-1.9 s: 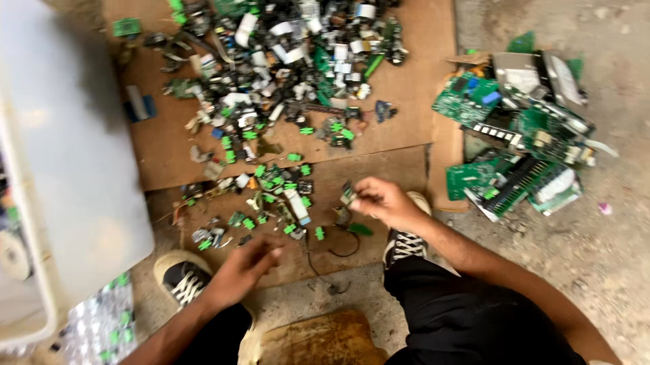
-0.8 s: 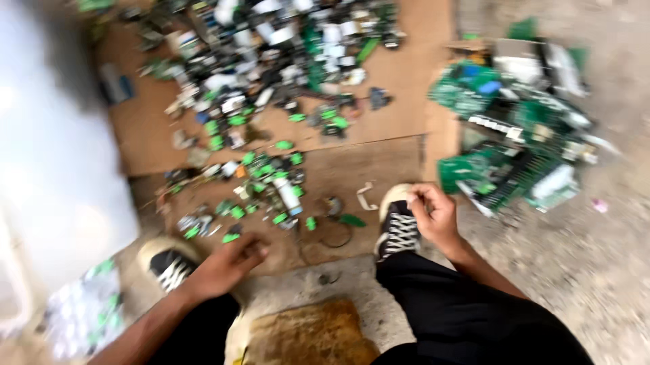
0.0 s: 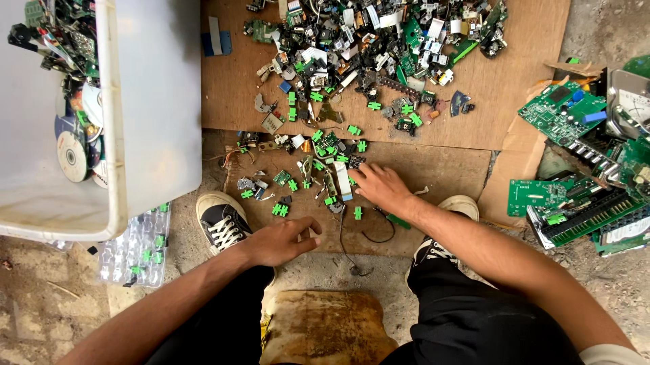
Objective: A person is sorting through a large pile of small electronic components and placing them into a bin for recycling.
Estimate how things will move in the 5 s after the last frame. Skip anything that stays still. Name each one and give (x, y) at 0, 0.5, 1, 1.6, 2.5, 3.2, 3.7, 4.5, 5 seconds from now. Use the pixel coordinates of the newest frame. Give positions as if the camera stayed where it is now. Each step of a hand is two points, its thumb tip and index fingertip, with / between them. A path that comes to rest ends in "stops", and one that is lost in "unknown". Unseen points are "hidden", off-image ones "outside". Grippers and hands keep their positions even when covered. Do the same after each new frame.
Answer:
small board with green connector: (355, 162) (419, 183) (613, 206) (610, 195) hidden hidden hidden hidden hidden
left hand: (317, 241)/(318, 236) (319, 241)/(322, 235) (319, 235)/(319, 235) (323, 234)/(322, 232) (312, 224)/(314, 222) (307, 227)/(308, 226) (305, 227)/(308, 225) (270, 178)/(273, 155) (282, 187)/(285, 185)
right hand: (358, 190)/(352, 175) (414, 196)/(422, 177) (591, 205)/(626, 204) (535, 206)/(547, 203) (355, 105)/(353, 95) (337, 106)/(335, 100) (338, 112)/(341, 107) (343, 269)/(340, 275) (331, 196)/(319, 188)

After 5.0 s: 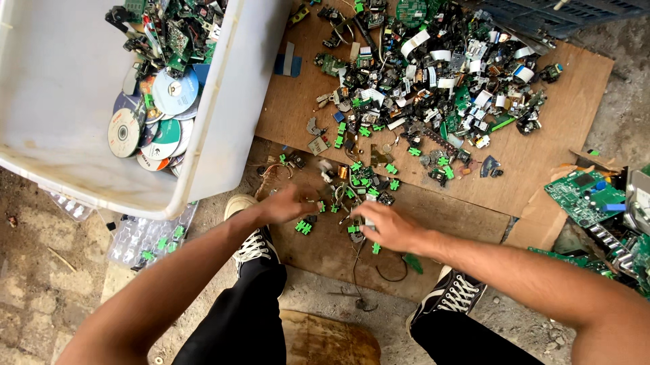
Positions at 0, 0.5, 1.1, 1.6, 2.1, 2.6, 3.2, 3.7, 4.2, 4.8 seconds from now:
narrow brass-colored metal bracket: hidden (354, 206) outside hidden hidden hidden hidden hidden hidden hidden
left hand: (324, 210)/(323, 209) (337, 205)/(340, 203) (340, 209)/(348, 207) (339, 212)/(344, 213) (343, 232)/(347, 231) (340, 237)/(344, 236) (341, 240)/(347, 237) (341, 250)/(344, 250) (338, 257)/(340, 254) (342, 258)/(343, 256)
right hand: (363, 228)/(352, 218) (363, 214)/(366, 214) outside (496, 81)/(486, 72) (414, 236)/(405, 238) (482, 154)/(471, 146) (420, 128)/(426, 97) (404, 125)/(405, 110) (390, 153)/(390, 140) (350, 201)/(359, 193)

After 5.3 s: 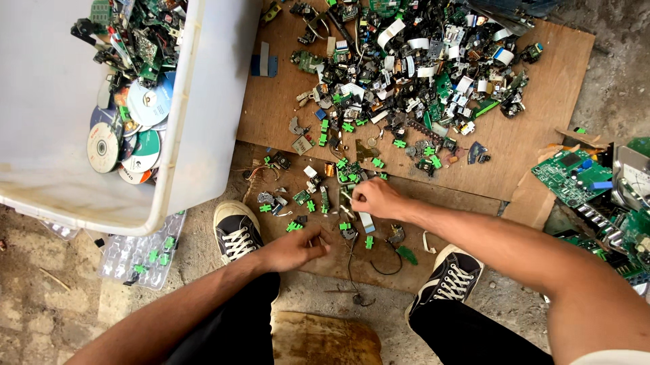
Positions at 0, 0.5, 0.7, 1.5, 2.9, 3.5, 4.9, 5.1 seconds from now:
angular metal bracket: (347, 203) (343, 228) (352, 231) outside hidden hidden hidden hidden
left hand: (328, 251)/(330, 248) (348, 238)/(340, 246) (356, 243)/(338, 249) (331, 220)/(320, 213) (316, 193)/(321, 195) (334, 192)/(337, 169) (348, 179)/(348, 178) (349, 186)/(348, 184)
right hand: (350, 202)/(364, 209) (361, 240)/(354, 236) (355, 238)/(352, 214) outside (353, 203)/(341, 195) (341, 180)/(337, 184) (445, 133)/(439, 125) (430, 161)/(424, 156)

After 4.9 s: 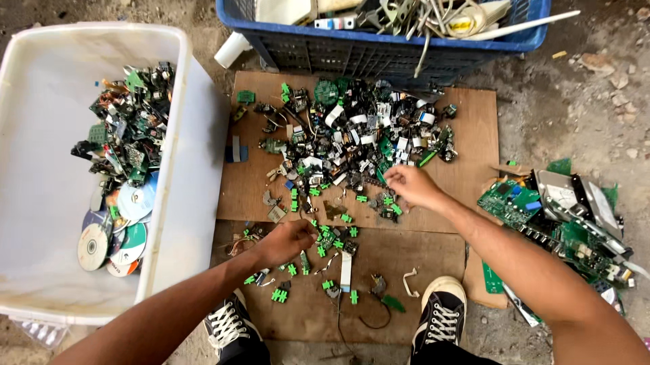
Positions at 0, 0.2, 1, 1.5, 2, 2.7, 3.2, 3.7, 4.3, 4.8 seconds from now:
long narrow circuit board strip: (374, 182) (374, 182) (346, 195) (336, 234) (220, 144) hidden hidden hidden hidden hidden
black and silver drive component: hidden hidden hidden hidden hidden hidden hidden (367, 163) (324, 221) (251, 181)
left hand: (314, 239)/(315, 238) (316, 245)/(317, 243) (317, 237)/(315, 209) (326, 242)/(313, 246) (218, 172)/(227, 188) (114, 122)/(138, 137) (277, 226)/(280, 223) (312, 256)/(316, 254) (319, 232)/(314, 212) (267, 193)/(261, 198)
right hand: (390, 186)/(385, 180) (388, 211)/(384, 208) (357, 205)/(356, 199) (359, 216)/(342, 221) (364, 221)/(353, 221) (358, 225)/(348, 226) (388, 202)/(388, 199) (366, 177)/(365, 162) (330, 237)/(330, 228) (331, 231)/(319, 219)

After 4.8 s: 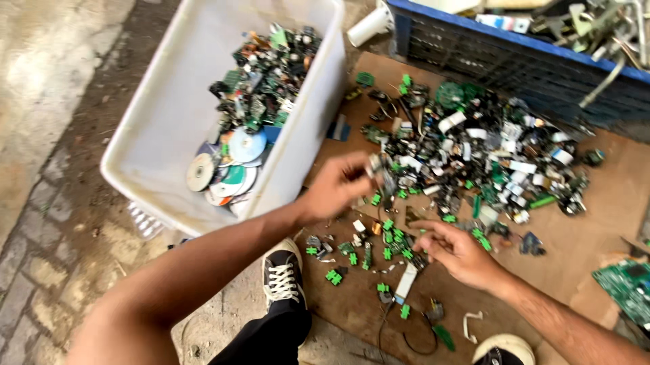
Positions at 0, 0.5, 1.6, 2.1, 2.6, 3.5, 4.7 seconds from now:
black and silver drive component: (376, 165) (273, 40) hidden hidden hidden hidden hidden
small flat green circuit board: (501, 172) (501, 172) (501, 172) (497, 176) (446, 209) (501, 253) outside
left hand: (387, 183)/(378, 185) (275, 40)/(286, 51) (379, 240)/(368, 237) (381, 243)/(373, 243) (388, 238)/(396, 218) (397, 260)/(396, 260) (396, 258)/(397, 260)
right hand: (424, 241)/(412, 224) (437, 241)/(424, 232) (487, 193)/(498, 171) (482, 186)/(492, 171) (449, 215)/(455, 195) (505, 264)/(502, 267) outside

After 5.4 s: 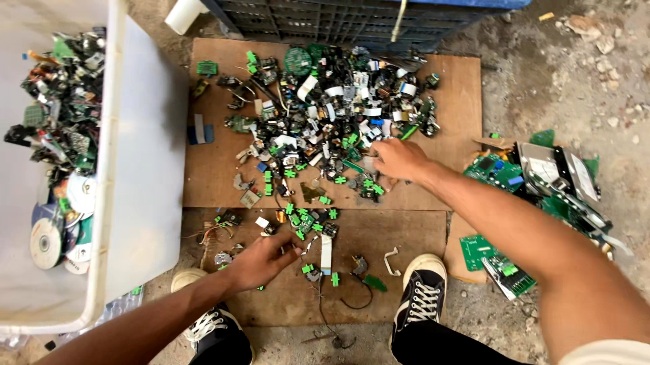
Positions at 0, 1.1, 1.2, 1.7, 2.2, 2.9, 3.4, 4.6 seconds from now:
small dark electronic module: (373, 153) (322, 228) (317, 224) (60, 91) hidden hidden hidden hidden
small green board with metal parts: hidden hidden hidden hidden hidden (352, 148) (317, 191) (7, 50)
left hand: (299, 253)/(301, 250) (312, 235)/(315, 216) (309, 226)/(310, 221) (67, 82)/(81, 111) (128, 113)/(126, 108) (255, 215)/(260, 211) (275, 201)/(280, 203) outside/(12, 49)
right hand: (374, 164)/(374, 159) (331, 213)/(332, 240) (330, 208)/(328, 241) (354, 185)/(343, 191) (344, 181)/(342, 180) (351, 165)/(351, 151) (326, 198)/(329, 201) (347, 193)/(338, 182)

